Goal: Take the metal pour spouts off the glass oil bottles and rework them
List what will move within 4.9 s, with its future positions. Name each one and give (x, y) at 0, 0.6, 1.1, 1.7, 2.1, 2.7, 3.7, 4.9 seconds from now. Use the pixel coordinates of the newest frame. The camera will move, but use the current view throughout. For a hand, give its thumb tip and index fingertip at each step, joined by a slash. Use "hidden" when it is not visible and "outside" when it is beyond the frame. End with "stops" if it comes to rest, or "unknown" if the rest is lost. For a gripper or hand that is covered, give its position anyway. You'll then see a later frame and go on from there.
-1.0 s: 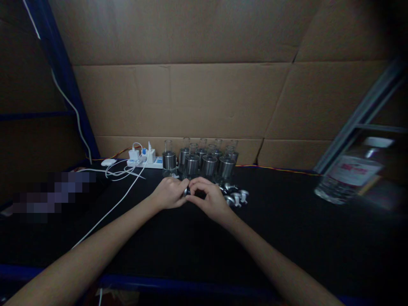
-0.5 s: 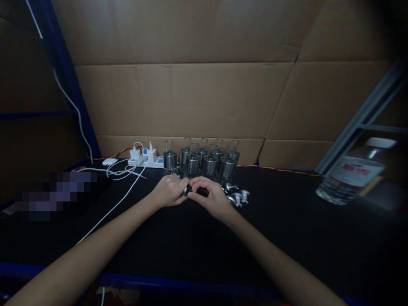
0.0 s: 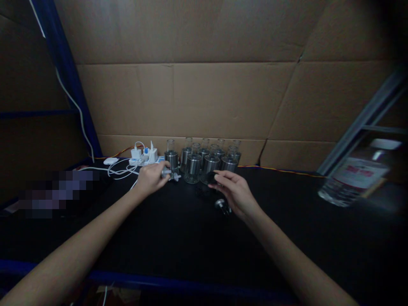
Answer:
metal pour spout: (166, 172) (174, 173) (177, 180) (178, 185) (179, 183) (175, 181) stops
left hand: (170, 174)/(169, 168) (176, 178)/(177, 169) (181, 185)/(181, 173) (183, 190)/(183, 183) (181, 187)/(187, 178) (199, 209)/(207, 185) (199, 204)/(201, 192) (198, 210)/(203, 201)
right hand: (214, 176)/(216, 178) (224, 171)/(228, 167) (209, 184)/(208, 179) (211, 184)/(206, 180) (213, 184)/(209, 181) (211, 184)/(206, 183) (210, 183)/(205, 185) (207, 178)/(205, 187)

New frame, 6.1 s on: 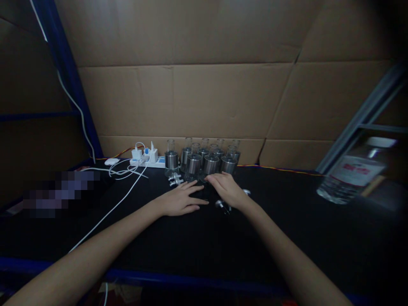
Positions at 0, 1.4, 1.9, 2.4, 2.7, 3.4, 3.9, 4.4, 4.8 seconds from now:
metal pour spout: hidden (219, 187) (220, 186) (219, 187) (219, 183) (194, 192) (193, 187) (194, 187) (196, 181)
left hand: (199, 209)/(208, 202) (198, 204)/(204, 189) (197, 204)/(199, 203) (197, 204)/(202, 196) (197, 203)/(203, 193) (198, 199)/(193, 193) (197, 195)/(194, 190) (197, 195)/(196, 190) (195, 193)/(192, 185)
right hand: (209, 176)/(203, 183) (219, 177)/(218, 177) (220, 189)/(216, 181) (221, 189)/(216, 183) (221, 184)/(217, 180) (195, 193)/(202, 192) (199, 187)/(202, 189) (198, 191)/(206, 196) (201, 183)/(203, 185)

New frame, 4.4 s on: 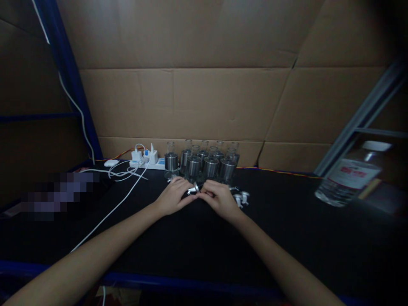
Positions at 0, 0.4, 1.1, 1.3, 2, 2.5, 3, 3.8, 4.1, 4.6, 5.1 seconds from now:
metal pour spout: (193, 190) (195, 184) (192, 190) (193, 191) (192, 196) (193, 199) (189, 192) (193, 196) (195, 199) (193, 195) (194, 195)
left hand: (196, 197)/(195, 192) (194, 195)/(192, 187) (191, 194)/(196, 190) (192, 194)/(196, 191) (195, 200)/(199, 199) (196, 203)/(199, 202) (193, 195)/(195, 193) (196, 201)/(204, 192) (195, 201)/(205, 190) (194, 198)/(201, 185) (196, 199)/(203, 183)
right hand: (198, 193)/(205, 199) (201, 185)/(202, 187) (196, 194)/(196, 194) (194, 197)/(195, 195) (195, 199)/(205, 205) (197, 203)/(199, 210) (198, 191)/(201, 199) (203, 189)/(199, 193) (201, 189)/(202, 194) (195, 204)/(192, 197) (191, 207)/(190, 196)

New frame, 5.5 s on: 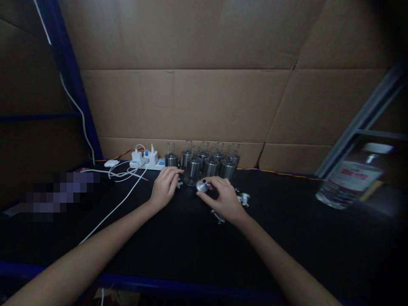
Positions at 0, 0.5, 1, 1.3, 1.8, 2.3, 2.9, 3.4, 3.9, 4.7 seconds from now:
metal pour spout: (203, 186) (204, 184) (208, 181) (208, 181) (205, 184) (196, 192) (197, 193) (198, 193) (197, 192) (193, 196)
left hand: (177, 176)/(183, 172) (171, 174)/(176, 168) (188, 194)/(194, 191) (189, 196)/(196, 190) (192, 195)/(199, 189) (194, 199)/(197, 188) (196, 199)/(198, 190) (197, 201)/(201, 191) (190, 192)/(199, 187) (195, 201)/(195, 195)
right hand: (200, 192)/(202, 183) (201, 189)/(205, 183) (205, 184)/(210, 183) (205, 185)/(209, 184) (203, 188)/(205, 183) (197, 198)/(199, 189) (203, 188)/(203, 187) (205, 186)/(202, 187) (203, 187)/(201, 189) (201, 190)/(201, 198)

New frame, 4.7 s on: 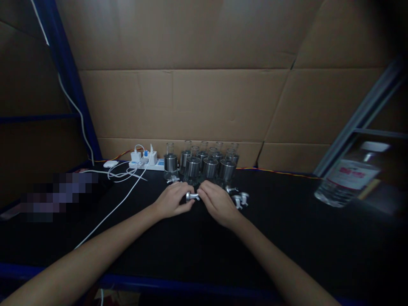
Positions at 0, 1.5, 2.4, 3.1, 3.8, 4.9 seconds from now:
metal pour spout: (192, 196) (185, 185) (187, 188) (188, 188) (190, 189) (190, 192)
left hand: (193, 201)/(194, 195) (187, 189)/(188, 184) (189, 191)/(190, 185) (190, 192)/(191, 187) (192, 196)/(188, 185) (191, 196)/(196, 184)
right hand: (199, 190)/(200, 198) (201, 197)/(197, 195) (206, 196)/(201, 199) (203, 195)/(197, 199) (202, 187)/(198, 187) (200, 194)/(199, 196)

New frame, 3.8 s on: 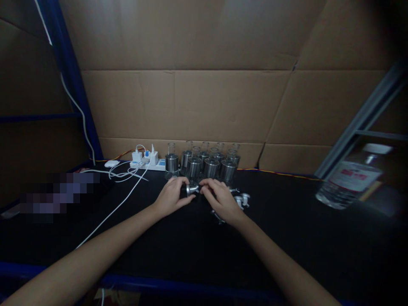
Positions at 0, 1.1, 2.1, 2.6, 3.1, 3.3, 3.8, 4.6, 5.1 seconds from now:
left hand: (193, 196)/(189, 185) (193, 197)/(198, 185) (196, 203)/(198, 182) (195, 200)/(198, 182) (193, 195)/(191, 193) (192, 194)/(189, 194) (191, 194)/(188, 195) (196, 197)/(192, 198) (196, 195)/(191, 198)
right hand: (204, 188)/(200, 187) (201, 195)/(200, 197) (198, 197)/(200, 202) (200, 194)/(202, 198) (202, 192)/(202, 196) (202, 191)/(201, 194) (202, 193)/(199, 196) (208, 193)/(207, 194) (209, 188)/(209, 191)

